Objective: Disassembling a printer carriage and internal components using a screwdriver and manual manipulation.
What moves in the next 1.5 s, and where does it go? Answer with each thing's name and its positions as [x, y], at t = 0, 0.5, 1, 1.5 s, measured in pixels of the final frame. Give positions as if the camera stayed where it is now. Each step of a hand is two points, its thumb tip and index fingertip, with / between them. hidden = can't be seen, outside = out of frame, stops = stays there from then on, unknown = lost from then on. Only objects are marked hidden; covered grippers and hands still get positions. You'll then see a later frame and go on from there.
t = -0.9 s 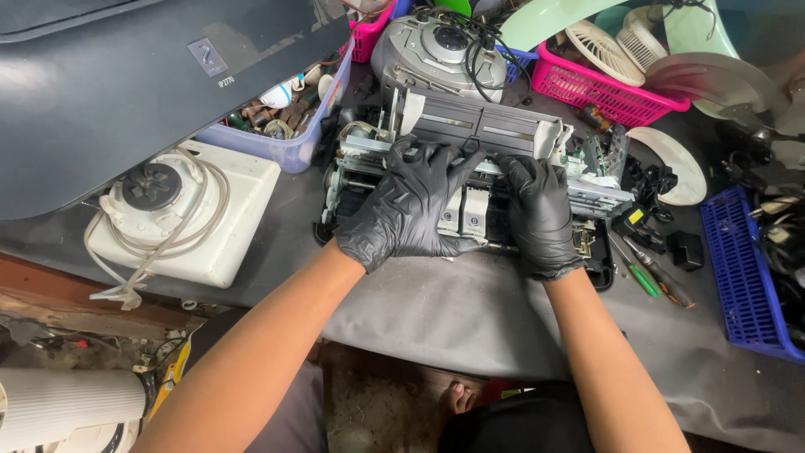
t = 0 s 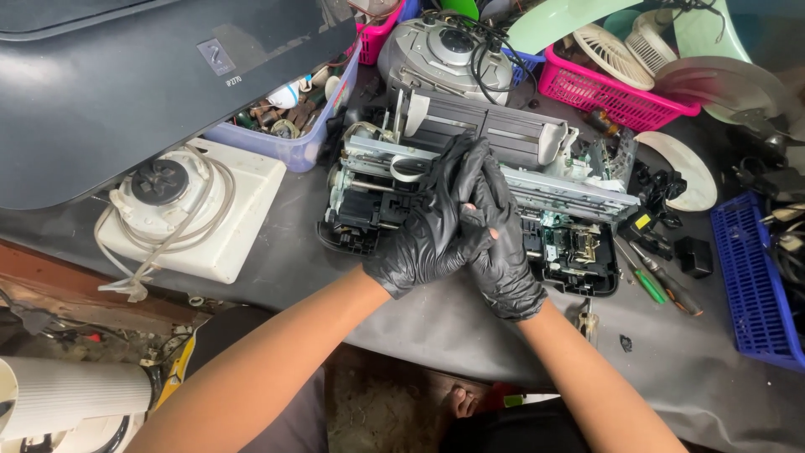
left hand: [511, 228]/[466, 135] [531, 235]/[509, 145] [527, 231]/[514, 147] [508, 202]/[501, 192]
right hand: [475, 217]/[472, 149] [490, 217]/[492, 159] [491, 205]/[504, 151] [501, 204]/[530, 136]

